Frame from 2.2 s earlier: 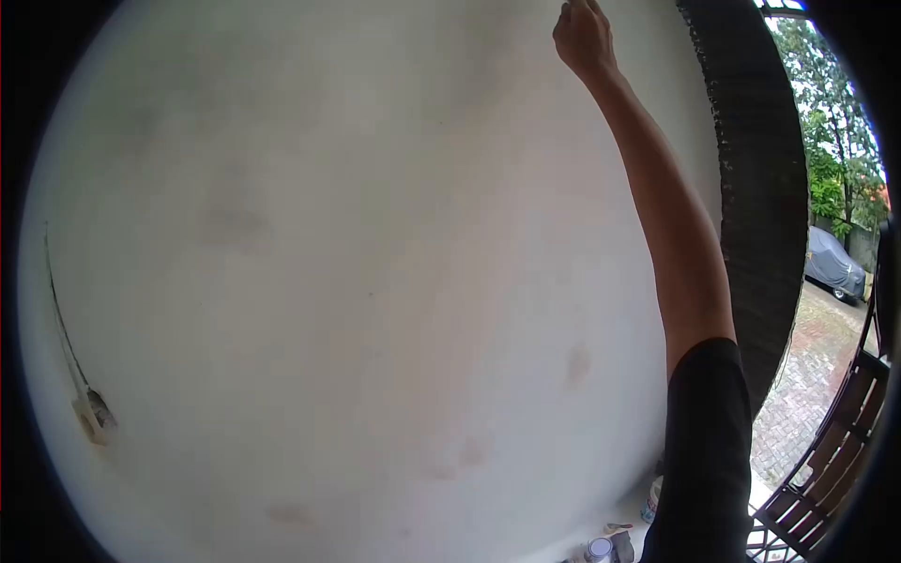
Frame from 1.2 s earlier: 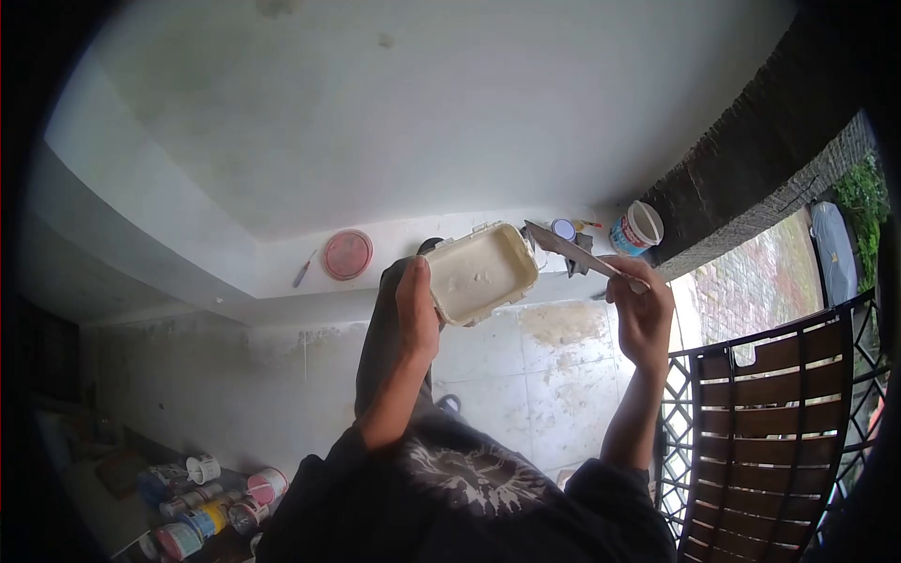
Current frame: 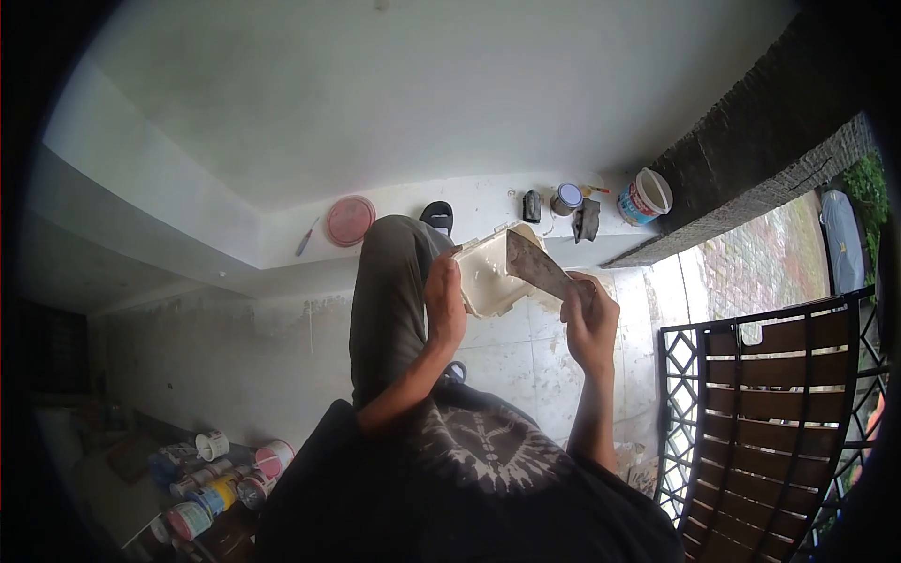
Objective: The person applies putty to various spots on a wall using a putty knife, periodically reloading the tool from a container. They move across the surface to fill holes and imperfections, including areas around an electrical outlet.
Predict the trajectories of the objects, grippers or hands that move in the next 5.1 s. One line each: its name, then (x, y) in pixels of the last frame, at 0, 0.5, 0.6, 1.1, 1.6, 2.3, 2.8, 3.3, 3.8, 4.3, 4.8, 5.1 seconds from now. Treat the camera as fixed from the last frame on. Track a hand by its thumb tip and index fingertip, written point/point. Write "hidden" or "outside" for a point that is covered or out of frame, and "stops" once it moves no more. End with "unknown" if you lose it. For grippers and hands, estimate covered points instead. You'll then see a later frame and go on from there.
metal putty knife: (543, 273) (524, 268) (522, 267) (553, 248) (566, 259) (600, 273) (644, 302) (632, 268) (658, 155) hidden hidden hidden
cream rectangular putty container: (494, 272) (486, 260) (485, 261) (500, 250) (512, 240) (544, 261) (583, 282) (565, 250) (491, 157) (390, 100) (262, 52) (193, 39)
left hand: (449, 262)/(464, 254) (449, 253)/(458, 244) (448, 252)/(457, 245) (452, 242)/(470, 241) (473, 237)/(476, 226) (506, 245)/(517, 247) (576, 246)/(573, 265) (575, 217)/(576, 240) (438, 133)/(465, 141) (256, 77)/(286, 74) unknown
right hand: (569, 287)/(566, 278) (549, 279)/(542, 276) (550, 277)/(541, 277) (580, 264)/(577, 265) (591, 270)/(582, 269) (628, 289)/(615, 282) (654, 327)/(645, 320) (642, 289)/(631, 280) (677, 181)/(670, 172) unknown

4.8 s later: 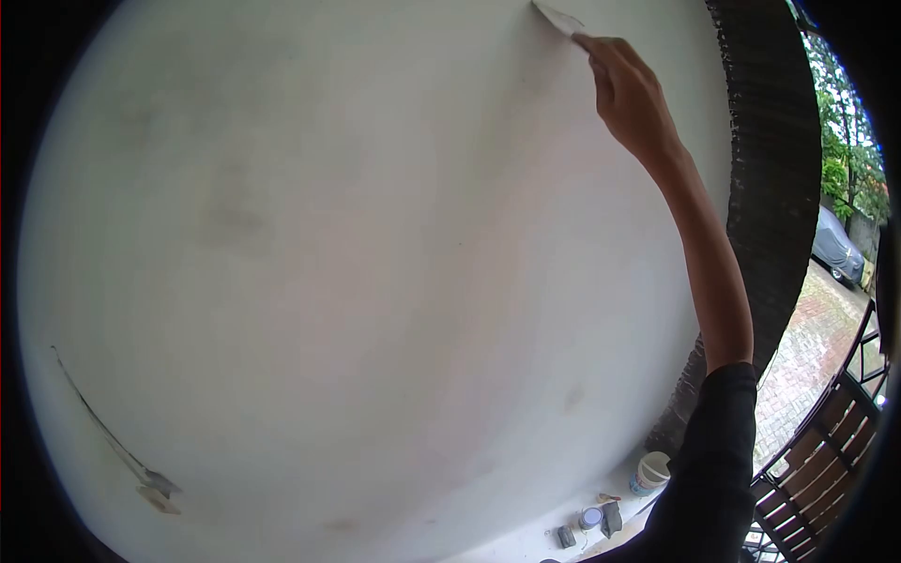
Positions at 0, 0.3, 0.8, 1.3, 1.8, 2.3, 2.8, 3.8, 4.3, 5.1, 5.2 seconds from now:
metal putty knife: (565, 24) (596, 35) (608, 554) outside outside outside outside outside (462, 537) (437, 534) (435, 542)
left hand: (245, 553)/(263, 537) outside outside outside outside outside outside outside outside outside outside
right hand: (600, 63)/(589, 42) (614, 57)/(598, 47) (620, 553)/(615, 551) outside outside outside outside outside (468, 549)/(465, 536) (445, 545)/(439, 541) (448, 550)/(440, 545)

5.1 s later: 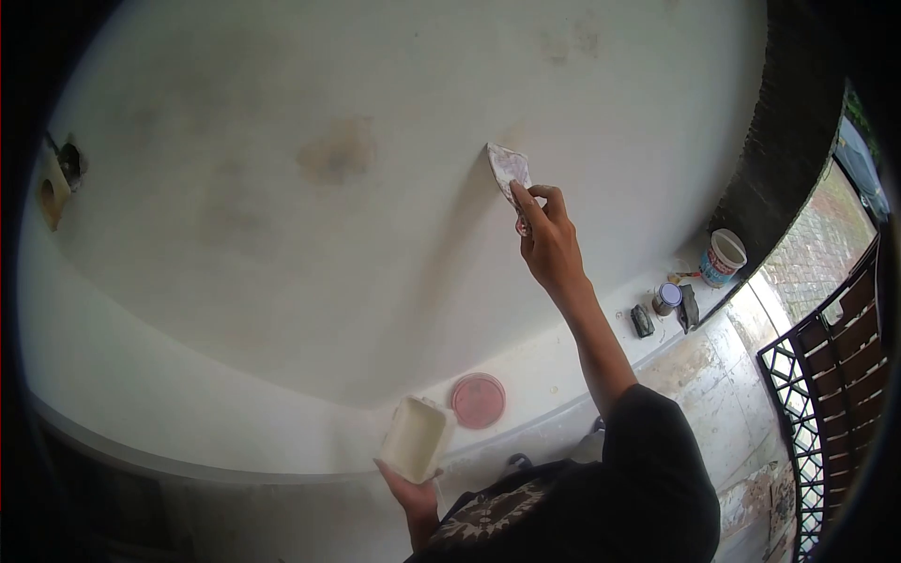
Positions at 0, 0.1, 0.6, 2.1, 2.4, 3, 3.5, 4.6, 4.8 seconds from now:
metal putty knife: (514, 176) (511, 198) (510, 192) (556, 108) (549, 130) (522, 146) (547, 145) (506, 172) (517, 172)
cream rectangular putty container: (418, 439) (419, 439) (425, 422) (438, 407) (440, 405) (439, 420) (442, 427) (441, 417) (439, 415)
left hand: (374, 462)/(392, 440) (371, 456)/(392, 434) (374, 433)/(402, 415) (388, 418)/(416, 401) (390, 417)/(418, 399) (390, 434)/(418, 416) (392, 442)/(419, 423) (390, 433)/(417, 413) (390, 431)/(418, 411)
right hand: (528, 215)/(519, 184) (533, 227)/(523, 196) (521, 231)/(512, 203) (580, 110)/(582, 108) (559, 167)/(554, 139) (531, 195)/(523, 164) (561, 181)/(554, 154) (522, 210)/(508, 184) (535, 209)/(525, 177)

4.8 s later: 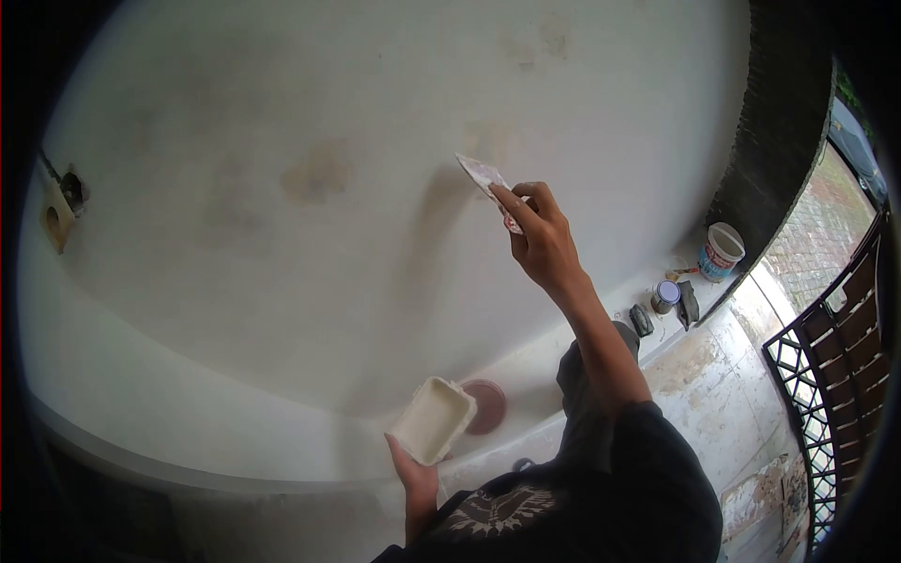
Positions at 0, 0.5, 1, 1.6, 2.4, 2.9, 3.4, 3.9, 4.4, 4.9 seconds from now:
metal putty knife: (489, 183) (483, 186) (515, 108) (501, 151) (494, 183) (486, 190) (500, 127) (499, 130) (504, 178) (485, 231)
right hand: (510, 217)/(495, 188) (490, 226)/(482, 195) (539, 140)/(530, 117) (530, 185)/(508, 163) (524, 206)/(504, 186) (506, 226)/(487, 198) (521, 165)/(506, 139) (519, 169)/(504, 141) (529, 200)/(518, 178) (507, 259)/(491, 234)

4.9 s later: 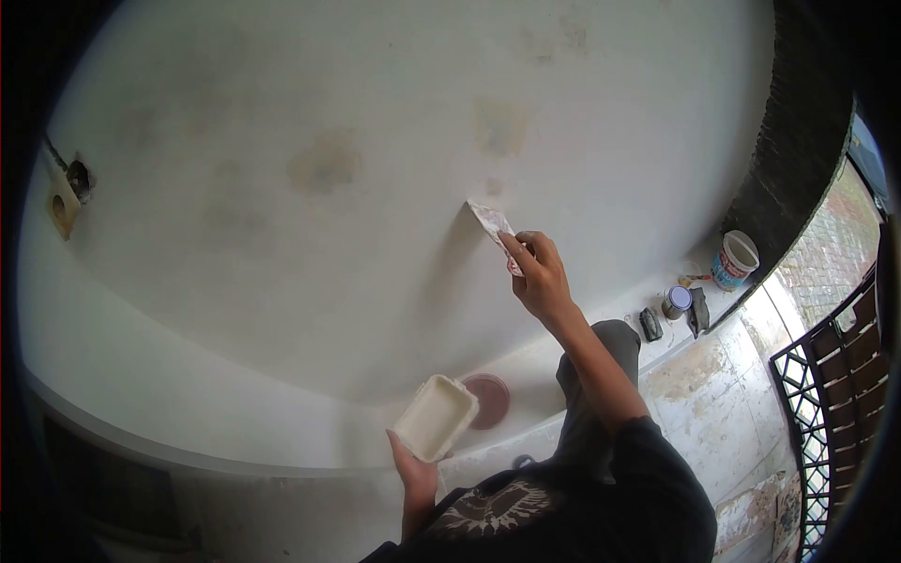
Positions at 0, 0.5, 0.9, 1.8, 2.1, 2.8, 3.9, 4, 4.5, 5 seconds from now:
metal putty knife: (497, 228) (500, 232) (542, 238) (468, 433) (476, 436) (489, 402) (485, 410) (485, 409) (483, 420) (484, 407)
left hand: (386, 431)/(414, 414) (387, 433)/(414, 416) (385, 437)/(411, 419) (407, 429)/(419, 411) (408, 427)/(420, 410) (416, 433)/(418, 417) (420, 430)/(421, 419) (422, 428)/(425, 417) stops
right hand: (518, 257)/(503, 232) (519, 268)/(505, 242) (557, 251)/(550, 253) (501, 446)/(476, 438) (511, 447)/(485, 438) (502, 408)/(500, 398) (495, 418)/(499, 412) (494, 418)/(500, 409) (491, 420)/(498, 415) (493, 411)/(497, 411)

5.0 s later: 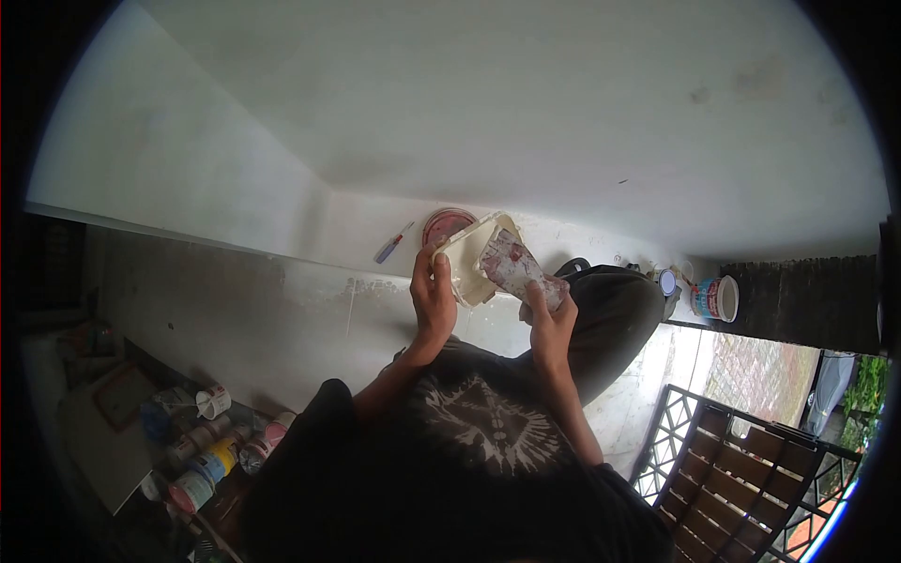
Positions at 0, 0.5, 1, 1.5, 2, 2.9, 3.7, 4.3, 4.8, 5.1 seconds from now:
metal putty knife: (518, 272) (506, 269) (510, 265) (556, 257) (563, 255) (592, 292) (567, 326) (558, 318) stops
cream rectangular putty container: (476, 258) (481, 259) (473, 258) (476, 254) (481, 251) (534, 280) (527, 327) (520, 320) (528, 310) (533, 301)
left hand: (440, 256)/(443, 241) (444, 255)/(448, 241) (428, 251)/(443, 246) (420, 243)/(443, 237) (430, 234)/(451, 229) (486, 278)/(494, 264) (483, 334)/(484, 310) (480, 327)/(480, 305) (484, 317)/(490, 299) (490, 308)/(498, 293)
right hand: (532, 284)/(528, 283) (518, 286)/(520, 281) (531, 280)/(526, 283) (576, 276)/(570, 277) (586, 268)/(580, 268) (614, 304)/(614, 294) (588, 343)/(587, 331) (583, 324)/(572, 325) (588, 323)/(577, 322) (587, 321)/(577, 319)

